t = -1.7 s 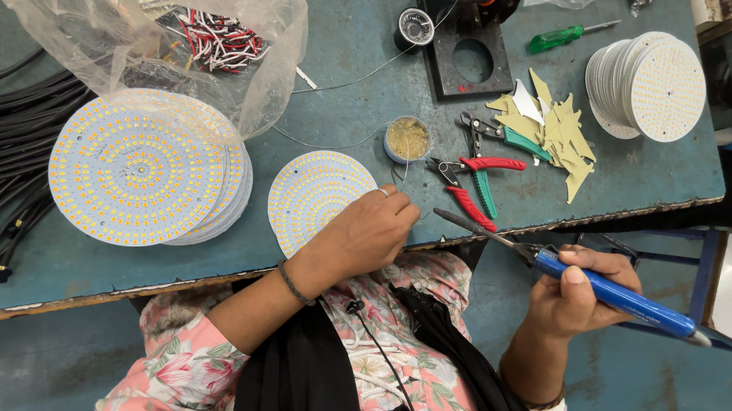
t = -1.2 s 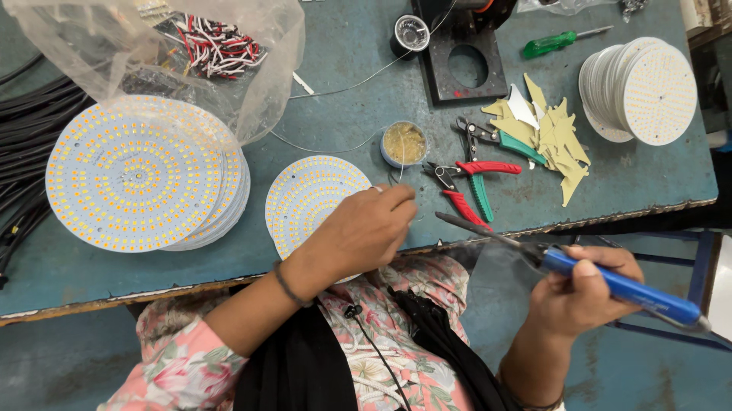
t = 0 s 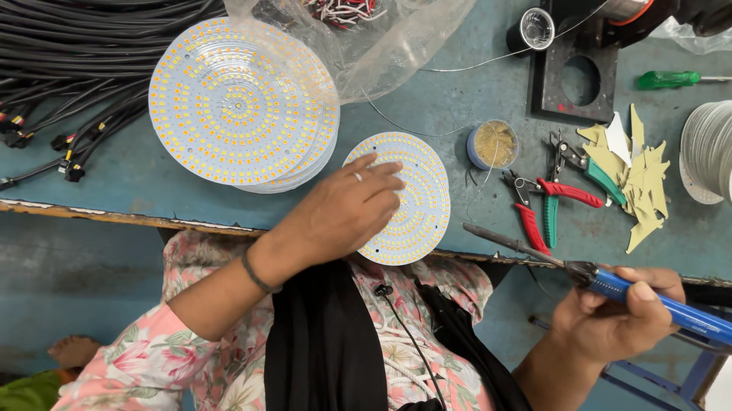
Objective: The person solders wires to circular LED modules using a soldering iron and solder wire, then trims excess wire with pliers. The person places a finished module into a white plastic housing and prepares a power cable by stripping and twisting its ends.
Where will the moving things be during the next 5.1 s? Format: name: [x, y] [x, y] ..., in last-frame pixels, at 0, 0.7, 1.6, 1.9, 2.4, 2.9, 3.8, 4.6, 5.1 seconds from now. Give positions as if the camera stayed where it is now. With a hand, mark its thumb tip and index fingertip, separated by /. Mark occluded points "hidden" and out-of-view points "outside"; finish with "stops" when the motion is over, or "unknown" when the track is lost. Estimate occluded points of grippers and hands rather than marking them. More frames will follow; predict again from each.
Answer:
blue soldering iron: [618, 288] [588, 280] [561, 268] [561, 268] [564, 267] [557, 266] [572, 276] [641, 305] [628, 302]
left hand: [393, 210]/[395, 197] [384, 215]/[389, 204] [387, 217]/[389, 208] [387, 217]/[390, 206] [387, 215]/[390, 206] [389, 216]/[392, 205] [392, 213]/[392, 206] [455, 238]/[465, 220] [454, 226]/[453, 217]
right hand: [654, 291]/[628, 291] [607, 278]/[624, 269] [538, 249]/[589, 248] [538, 247]/[565, 249] [546, 254]/[584, 249] [536, 252]/[590, 248] [563, 262]/[600, 258] [653, 299]/[642, 297] [636, 290]/[629, 291]

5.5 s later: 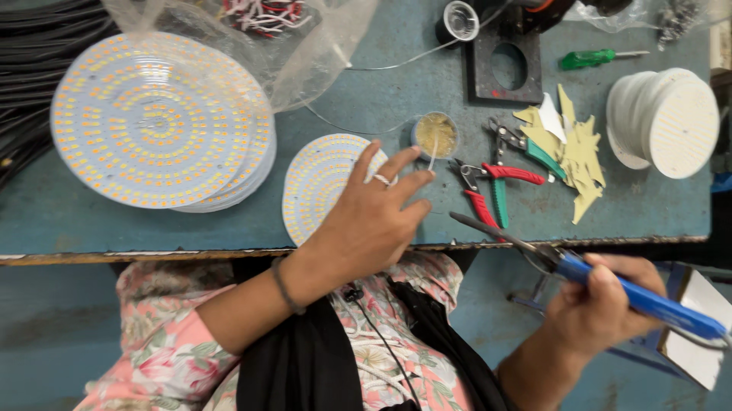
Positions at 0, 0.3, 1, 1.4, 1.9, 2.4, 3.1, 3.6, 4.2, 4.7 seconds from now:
blue soldering iron: [595, 280] [532, 267] [486, 251] [478, 250] [490, 247] [690, 163] [620, 30] stops
red-handled wire cutters: [486, 187] [486, 187] [486, 187] [486, 187] [486, 187] [486, 187] [486, 187] [487, 190] [509, 213] [391, 205]
left hand: [406, 223]/[414, 207] [335, 215]/[335, 196] [344, 214]/[341, 203] [343, 214]/[339, 205] [344, 213]/[340, 206] [336, 215]/[332, 208] [336, 212]/[335, 203] [321, 215]/[331, 188] [331, 213]/[335, 204] [345, 209]/[344, 197]
right hand: [610, 272]/[599, 270] [548, 258]/[558, 254] [489, 237]/[499, 235] [480, 232]/[491, 231] [500, 233]/[526, 234] outside/[710, 183] [584, 60]/[587, 43] [474, 237]/[495, 154] [507, 227]/[496, 171] [412, 212]/[378, 185]

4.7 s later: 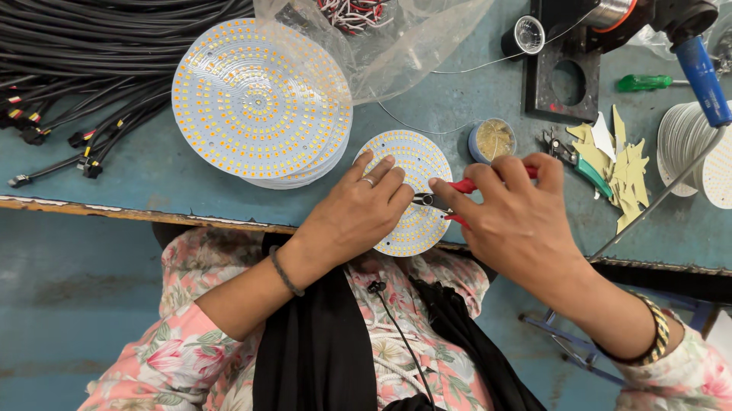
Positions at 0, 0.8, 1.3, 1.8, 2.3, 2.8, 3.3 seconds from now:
red-handled wire cutters: [457, 201] [449, 199] [447, 201] [460, 197] [499, 81] [536, 164] [535, 201]
left hand: [397, 204]/[396, 192] [398, 204]/[397, 191] [397, 204]/[396, 193] [397, 205]/[396, 195] [385, 201]/[387, 190] [368, 263]/[380, 228] [379, 239]/[391, 206]
right hand: [464, 213]/[436, 183] [459, 206]/[433, 183] [459, 210]/[434, 186] [474, 214]/[448, 176] [495, 103]/[477, 57] [522, 180]/[527, 123] [512, 204]/[538, 169]

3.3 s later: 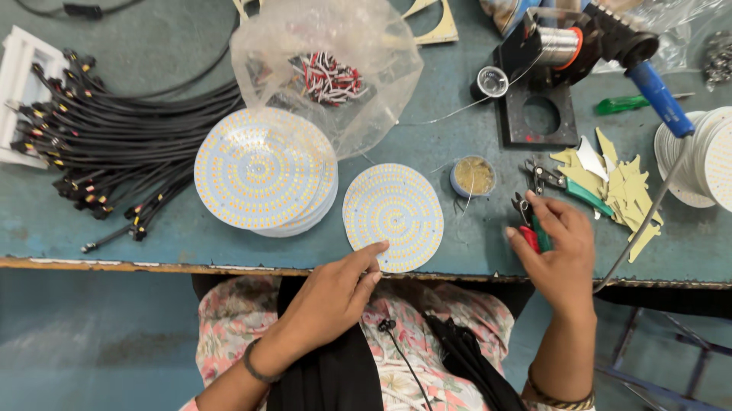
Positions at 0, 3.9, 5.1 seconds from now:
red-handled wire cutters: [527, 226] [544, 217] [544, 217]
small round LED boards: [393, 218] [383, 127] [392, 129]
right hand: [512, 232]/[529, 195] [390, 181]/[376, 164] [443, 329]/[438, 327]

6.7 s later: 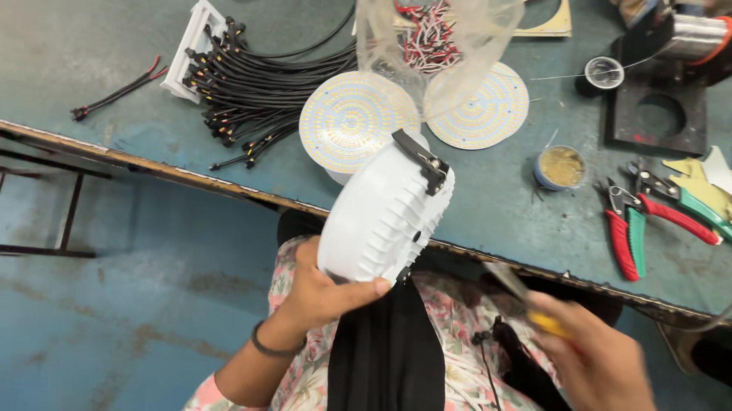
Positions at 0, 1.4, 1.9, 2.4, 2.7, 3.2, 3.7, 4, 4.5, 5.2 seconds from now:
white round light housing with LED board: [387, 215] [390, 226] [468, 250] [454, 255] [462, 266] [465, 276] [470, 261] [471, 251] [423, 223] [475, 216]
yellow and red handled tool: [538, 313] [475, 277] [499, 319] [519, 355] [530, 373] [523, 380] [519, 345] [540, 365] [730, 203] hidden
left hand: [381, 287]/[380, 256] [388, 311]/[365, 307] [412, 315]/[453, 296] [407, 338]/[446, 311] [405, 340]/[441, 328] [399, 341]/[426, 333] [419, 344]/[431, 324] [422, 330]/[430, 312] [392, 317]/[393, 286] [454, 278]/[447, 272]
right hand: [545, 328]/[548, 290] [496, 311]/[452, 259] [480, 315]/[471, 301] [515, 334]/[506, 314] [521, 349]/[507, 341] [516, 353]/[514, 384] [519, 347]/[521, 342] [539, 341]/[518, 335] [716, 200]/outside [340, 16]/[337, 6]

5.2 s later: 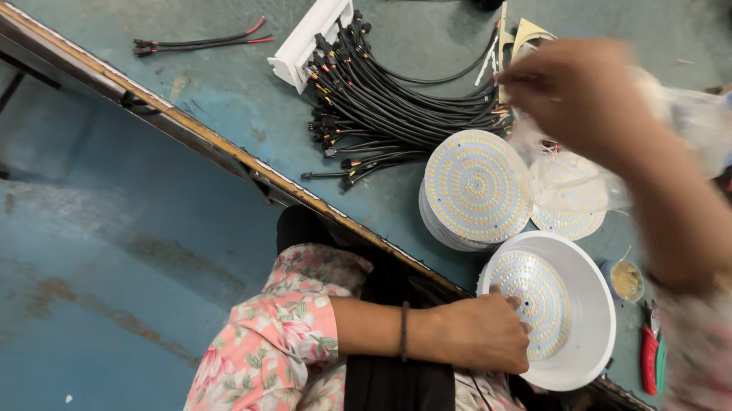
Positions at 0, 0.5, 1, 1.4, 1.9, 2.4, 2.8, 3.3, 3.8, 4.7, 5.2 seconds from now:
white round light housing with LED board: [547, 311] [555, 292] [575, 295] stops
black power cable: [440, 81] [431, 79] [515, 222] [475, 263] [490, 296] [502, 323] [501, 326] [485, 320] [490, 320] [486, 322] [485, 327]
left hand: [503, 358]/[494, 349] [529, 350]/[523, 344] [395, 254]/[398, 249] [483, 177]/[510, 172] [530, 305]/[523, 296] [531, 336]/[530, 324] [525, 341]/[527, 331] [509, 333]/[503, 331] [508, 334]/[500, 329] [499, 334]/[489, 332] [508, 343]/[498, 341]
right hand: [511, 89]/[508, 76] [450, 66]/[453, 68] [498, 240]/[504, 233] [467, 269]/[456, 242] [538, 320]/[552, 294] [522, 344]/[534, 325] [523, 341]/[526, 334] [549, 349]/[550, 330] [527, 342]/[540, 334] [535, 346]/[549, 335] [552, 345]/[559, 337]

